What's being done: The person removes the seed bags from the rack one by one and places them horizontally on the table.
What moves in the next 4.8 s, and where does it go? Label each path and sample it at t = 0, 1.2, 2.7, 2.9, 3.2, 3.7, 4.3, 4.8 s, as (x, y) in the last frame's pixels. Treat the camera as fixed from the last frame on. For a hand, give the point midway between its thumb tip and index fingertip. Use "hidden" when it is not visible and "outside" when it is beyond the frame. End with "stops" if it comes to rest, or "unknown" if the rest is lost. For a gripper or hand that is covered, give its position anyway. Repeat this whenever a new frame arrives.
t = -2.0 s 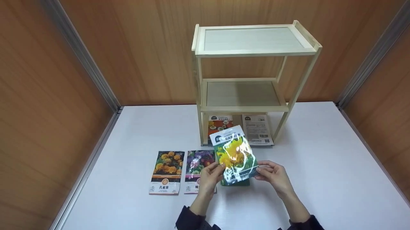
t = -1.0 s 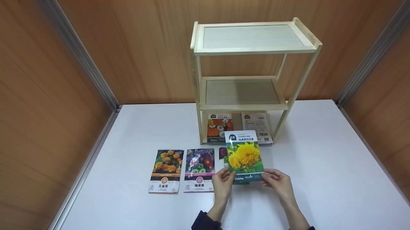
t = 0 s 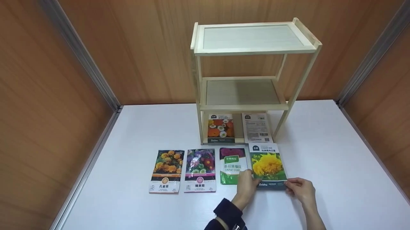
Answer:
orange and white poppy seed packet: (221, 128) (221, 128) (221, 128) (221, 128) (221, 128) (221, 128) (222, 131) (225, 136)
left hand: (255, 178) (254, 181) (218, 141) (218, 134) (218, 136) (220, 135) (214, 133) (214, 141)
right hand: (284, 183) (284, 188) (246, 143) (239, 136) (233, 131) (231, 131) (230, 135) (233, 138)

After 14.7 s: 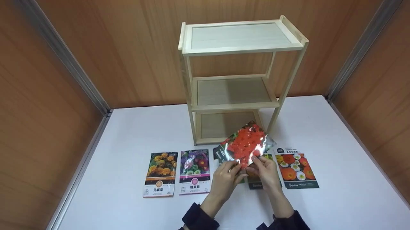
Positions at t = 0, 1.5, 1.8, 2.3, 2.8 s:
red salvia seed packet: (245, 146) (245, 150) (243, 147) (247, 154) (277, 161)
left hand: (241, 168) (225, 154) (225, 156) (229, 161) (216, 161)
right hand: (249, 156) (257, 148) (256, 150) (260, 157) (287, 162)

